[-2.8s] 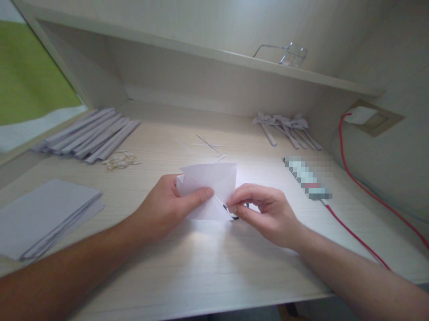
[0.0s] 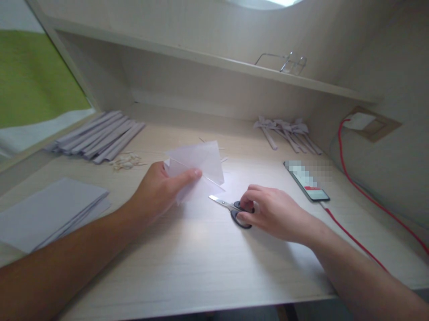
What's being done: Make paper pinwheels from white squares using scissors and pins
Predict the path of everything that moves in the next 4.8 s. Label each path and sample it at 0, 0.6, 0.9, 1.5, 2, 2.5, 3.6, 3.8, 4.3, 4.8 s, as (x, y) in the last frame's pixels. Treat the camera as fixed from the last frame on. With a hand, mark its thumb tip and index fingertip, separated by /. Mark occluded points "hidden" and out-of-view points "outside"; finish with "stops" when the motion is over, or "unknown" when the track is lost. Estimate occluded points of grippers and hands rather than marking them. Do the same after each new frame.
white paper square: (197, 169) (195, 166) (193, 165) (185, 159) (187, 160) (187, 160) (215, 213) (214, 202) (213, 187) (212, 188)
black-handled scissors: (235, 210) (238, 211) (240, 202) (239, 200) (238, 200) (237, 200) (237, 218) stops
left hand: (204, 173)/(199, 175) (202, 170)/(196, 175) (200, 169)/(195, 172) (193, 159)/(190, 154) (194, 161)/(193, 157) (194, 161)/(192, 156) (209, 215)/(206, 224) (212, 203)/(210, 206) (222, 193)/(208, 202) (220, 191)/(211, 197)
right hand: (244, 212)/(244, 214) (248, 220)/(252, 223) (251, 212)/(252, 214) (231, 220)/(247, 212) (229, 220)/(246, 212) (228, 218)/(246, 212) (235, 207)/(236, 198) (233, 205)/(238, 204) (241, 201)/(233, 199) (235, 210)/(230, 209)

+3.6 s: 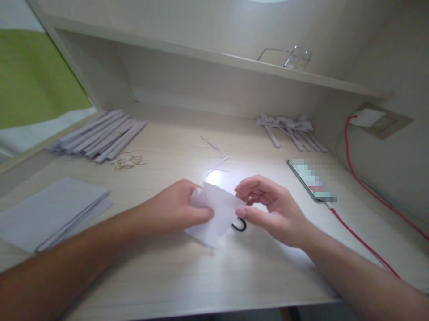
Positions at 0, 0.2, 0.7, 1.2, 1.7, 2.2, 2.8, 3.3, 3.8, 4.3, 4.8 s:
white paper square: (216, 212) (215, 202) (214, 186) (212, 187) (214, 188) (214, 188) (215, 188) (214, 189) (203, 176) (201, 172) (199, 170)
black-handled scissors: (239, 223) (239, 223) (239, 223) (239, 223) (239, 223) (239, 223) (239, 223) (239, 223) (237, 210) (241, 202) (243, 195)
left hand: (210, 215)/(207, 224) (213, 203)/(211, 205) (223, 193)/(209, 202) (221, 191)/(212, 197) (223, 193)/(209, 202) (221, 193)/(208, 202) (220, 192)/(210, 200) (218, 192)/(217, 196) (212, 179)/(204, 184) (210, 174)/(204, 176) (206, 171)/(202, 172)
right hand: (237, 207)/(238, 197) (235, 205)/(240, 203) (243, 200)/(235, 199) (237, 210)/(232, 208) (239, 204)/(236, 206) (239, 205)/(238, 207) (243, 201)/(239, 204) (242, 203)/(241, 204) (243, 218)/(250, 216) (250, 210)/(251, 213) (250, 202)/(252, 204)

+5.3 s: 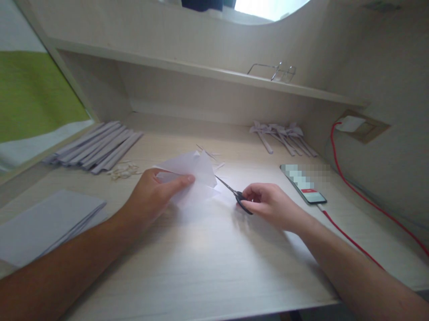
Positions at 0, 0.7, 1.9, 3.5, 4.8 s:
white paper square: (192, 176) (185, 170) (196, 186) hidden (225, 201)
left hand: (197, 177)/(194, 177) (190, 170)/(188, 165) (197, 188)/(189, 195) unknown
right hand: (240, 203)/(242, 205) (231, 227)/(245, 218) (241, 197)/(247, 199) (181, 152)/(175, 152) (240, 187)/(239, 177)

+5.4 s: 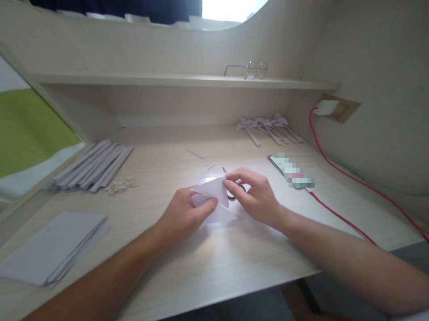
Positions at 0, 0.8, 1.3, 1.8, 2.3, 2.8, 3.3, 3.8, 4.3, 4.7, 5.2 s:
white paper square: (214, 198) (214, 199) (215, 199) (210, 193) (220, 219) (218, 218) (217, 218) (218, 219) (212, 196) (218, 204) (221, 203)
left hand: (215, 202)/(212, 209) (215, 203)/(212, 210) (216, 201)/(215, 206) (211, 184)/(209, 193) (225, 200)/(222, 211) (222, 200)/(221, 212) (222, 202)/(218, 214) (221, 204)/(216, 216) (215, 189)/(212, 193) (218, 194)/(211, 179) (216, 192)/(214, 182)
right hand: (225, 183)/(223, 183) (223, 184)/(222, 182) (228, 181)/(226, 185) (232, 179)/(231, 185) (223, 192)/(218, 189) (223, 192)/(218, 189) (223, 194)/(221, 195) (226, 188)/(224, 192) (233, 174)/(232, 176) (222, 186)/(225, 192) (221, 186)/(223, 189)

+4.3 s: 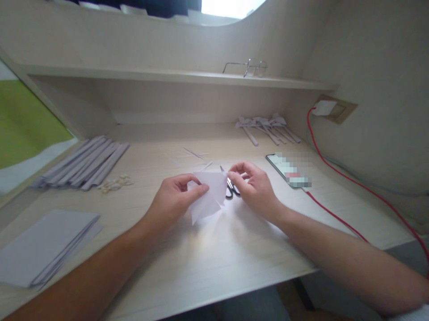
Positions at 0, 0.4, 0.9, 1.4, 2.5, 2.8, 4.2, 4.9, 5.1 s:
white paper square: (208, 194) (215, 203) (218, 202) (220, 212) (219, 218) (220, 220) (224, 192) (222, 194) (221, 195)
left hand: (212, 188)/(209, 191) (215, 192)/(208, 178) (213, 191)/(211, 180) (212, 192)/(214, 194) (210, 198)/(215, 198) (211, 196)/(215, 199) (208, 188)/(206, 180) (211, 186)/(212, 184) (207, 185)/(209, 184)
right hand: (231, 173)/(230, 175) (220, 184)/(222, 191) (218, 185)/(221, 188) (214, 194)/(214, 197) (212, 199)/(215, 202) (212, 201)/(215, 204) (216, 188)/(217, 189) (216, 192)/(215, 193) (215, 194)/(217, 195)

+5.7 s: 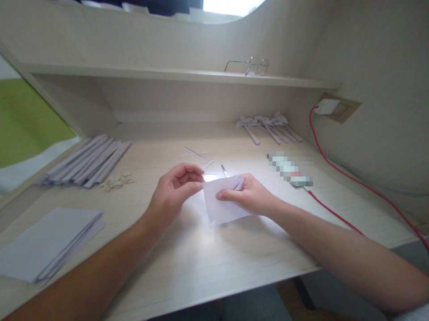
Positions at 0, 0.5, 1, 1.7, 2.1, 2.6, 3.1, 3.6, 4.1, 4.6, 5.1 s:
white paper square: (223, 198) (210, 171) (208, 194) (205, 196) (202, 190) (201, 184) (201, 187) (202, 185) (202, 188) (210, 210) (213, 207)
left hand: (209, 187)/(206, 177) (197, 170)/(195, 168) (214, 198)/(212, 196) (211, 197)/(206, 198) (208, 188)/(202, 196) (203, 180)/(199, 184) (205, 182)/(200, 185) (203, 182)/(203, 172) (204, 186)/(200, 155) (214, 191)/(214, 191) (213, 186)/(211, 188)
right hand: (217, 197)/(220, 199) (223, 178)/(223, 180) (220, 190)/(225, 195) (223, 195)/(224, 200) (221, 190)/(218, 191) (223, 180)/(223, 176) (222, 189)/(219, 187) (222, 181)/(221, 180) (221, 186)/(220, 189) (220, 192)/(217, 192) (219, 186)/(219, 183)

